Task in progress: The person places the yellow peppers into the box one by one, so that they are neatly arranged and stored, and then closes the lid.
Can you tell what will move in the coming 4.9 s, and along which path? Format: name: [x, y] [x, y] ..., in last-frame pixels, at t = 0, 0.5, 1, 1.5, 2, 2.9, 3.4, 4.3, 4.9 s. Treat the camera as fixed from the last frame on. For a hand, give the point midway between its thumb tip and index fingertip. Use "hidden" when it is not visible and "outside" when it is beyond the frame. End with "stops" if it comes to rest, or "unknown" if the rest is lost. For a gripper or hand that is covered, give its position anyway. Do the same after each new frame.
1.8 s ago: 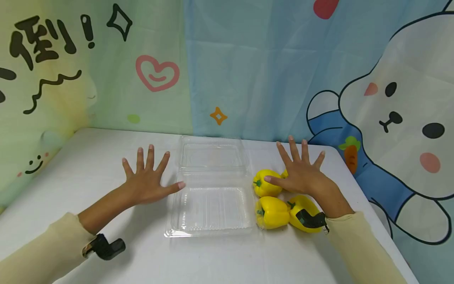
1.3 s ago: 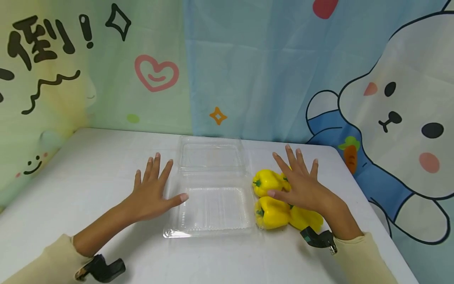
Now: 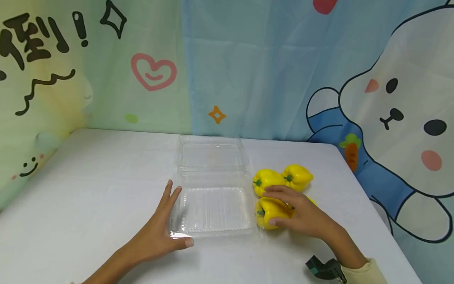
yellow bell pepper: [272, 213] [272, 213] [272, 214] [273, 214] [274, 212] [278, 204] [279, 201] [272, 195] [261, 198]
right hand: [270, 206] [270, 211] [270, 210] [269, 210] [273, 207] [277, 199] [280, 196] [277, 190] [265, 193]

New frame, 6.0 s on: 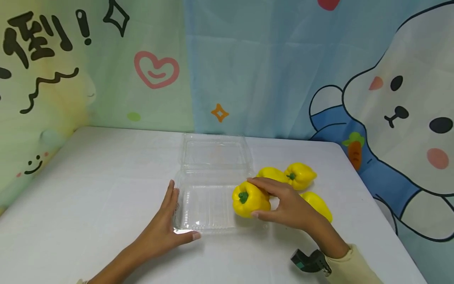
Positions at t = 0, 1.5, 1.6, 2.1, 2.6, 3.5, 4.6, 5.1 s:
yellow bell pepper: [251, 200] [241, 212] stops
right hand: [254, 195] [239, 207] [239, 207] [240, 206] [241, 206] [242, 201] [264, 183] [268, 179]

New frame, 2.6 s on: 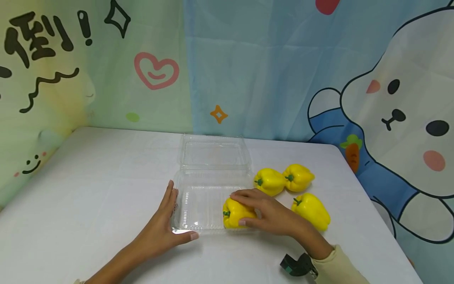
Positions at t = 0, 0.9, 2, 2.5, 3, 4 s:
right hand: [240, 207] [241, 202] [263, 184] [267, 180] [269, 180] [272, 182]

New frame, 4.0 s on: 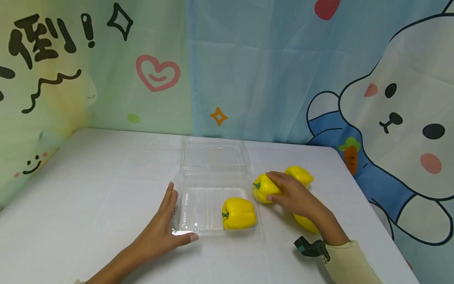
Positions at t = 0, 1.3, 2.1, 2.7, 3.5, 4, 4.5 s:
yellow bell pepper: [268, 189] [268, 186] [273, 179] [268, 178] [249, 178] [239, 180] [223, 185]
right hand: [271, 184] [273, 181] [279, 175] [275, 173] [257, 175] [247, 178] [231, 183]

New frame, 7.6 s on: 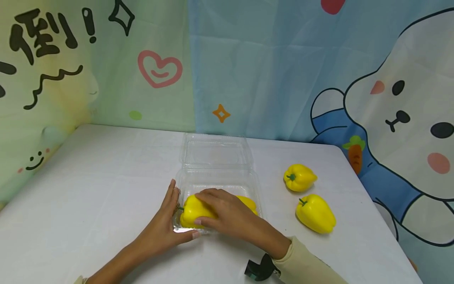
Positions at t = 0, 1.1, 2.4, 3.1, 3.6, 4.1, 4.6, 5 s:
right hand: [202, 206] [202, 207] [234, 185] [269, 181] [285, 184] [296, 189] [308, 192] [312, 194]

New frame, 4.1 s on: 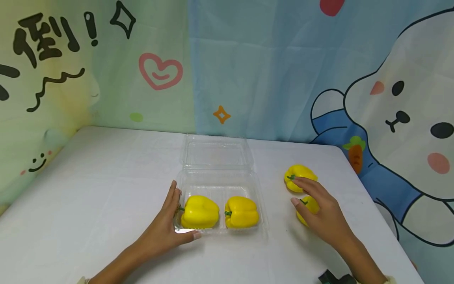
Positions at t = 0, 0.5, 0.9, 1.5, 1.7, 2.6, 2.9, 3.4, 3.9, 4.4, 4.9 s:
yellow bell pepper: [309, 211] [309, 211] [309, 211] [309, 211] [312, 215] [312, 216] [312, 215] [304, 213] [295, 207] [281, 200] [273, 197]
right hand: [296, 189] [308, 193] [312, 194] [312, 198] [309, 202] [309, 202] [309, 202] [301, 200] [294, 194] [280, 188] [271, 184]

